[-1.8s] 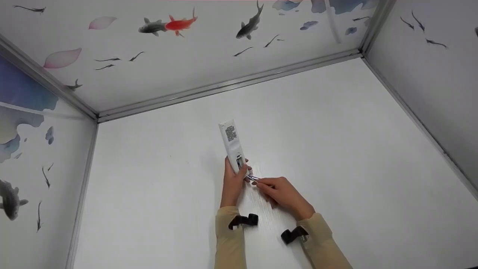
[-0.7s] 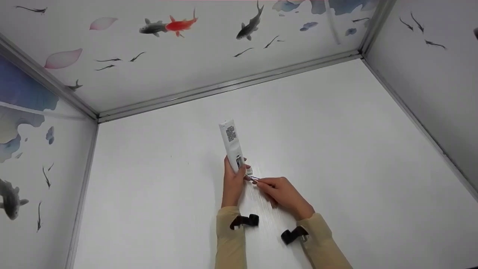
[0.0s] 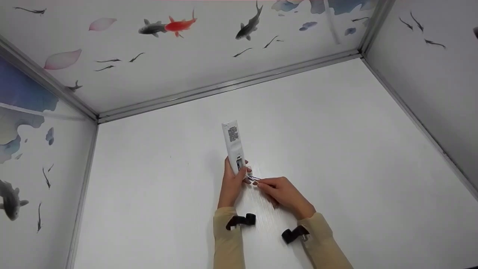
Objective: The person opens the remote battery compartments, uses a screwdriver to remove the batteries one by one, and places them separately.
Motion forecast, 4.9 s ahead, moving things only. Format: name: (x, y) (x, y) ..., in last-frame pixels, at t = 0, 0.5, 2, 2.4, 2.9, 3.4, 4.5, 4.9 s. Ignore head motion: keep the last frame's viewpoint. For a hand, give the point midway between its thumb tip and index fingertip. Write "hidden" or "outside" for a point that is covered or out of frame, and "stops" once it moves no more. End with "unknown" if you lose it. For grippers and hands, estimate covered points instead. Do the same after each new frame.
white remote control: (235, 149) (236, 149) (231, 148) (236, 148) (230, 148) (238, 148) (223, 149) (225, 148)

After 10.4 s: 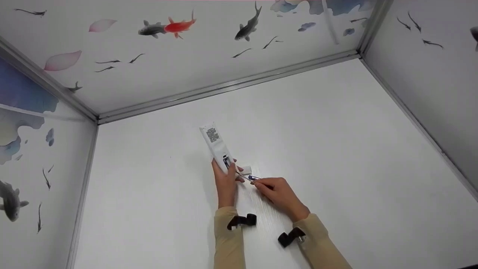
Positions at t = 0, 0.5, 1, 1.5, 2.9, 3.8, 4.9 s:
white remote control: (220, 149) (215, 151) (216, 152) (218, 152) (231, 149) (239, 148) (251, 150)
black and yellow screwdriver: (253, 182) (265, 173) (284, 160) (285, 159) (284, 163) stops
small blue battery: (227, 162) (222, 162) (223, 162) (224, 162) (237, 163) (247, 165) hidden
left hand: (231, 159) (228, 160) (228, 160) (229, 159) (241, 159) (244, 157) (254, 159)
right hand: (258, 185) (268, 174) (284, 162) (286, 161) (286, 160) (256, 177) (257, 176)

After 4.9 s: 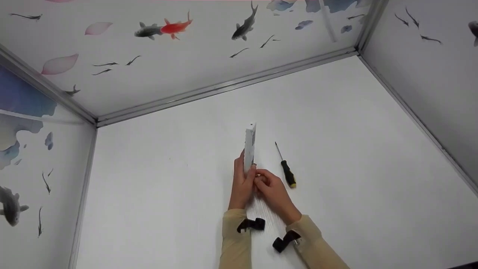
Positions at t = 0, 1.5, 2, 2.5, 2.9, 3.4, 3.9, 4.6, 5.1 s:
white remote control: (249, 150) (256, 150) (256, 150) (232, 146) (203, 151) (206, 152) (208, 153) (212, 155) (217, 155)
left hand: (253, 159) (259, 161) (259, 160) (237, 158) (216, 160) (218, 161) (218, 161) (215, 164) (221, 162)
right hand: (256, 176) (259, 176) (261, 173) (248, 178) (231, 181) (227, 176) (229, 178) (268, 182) (309, 166)

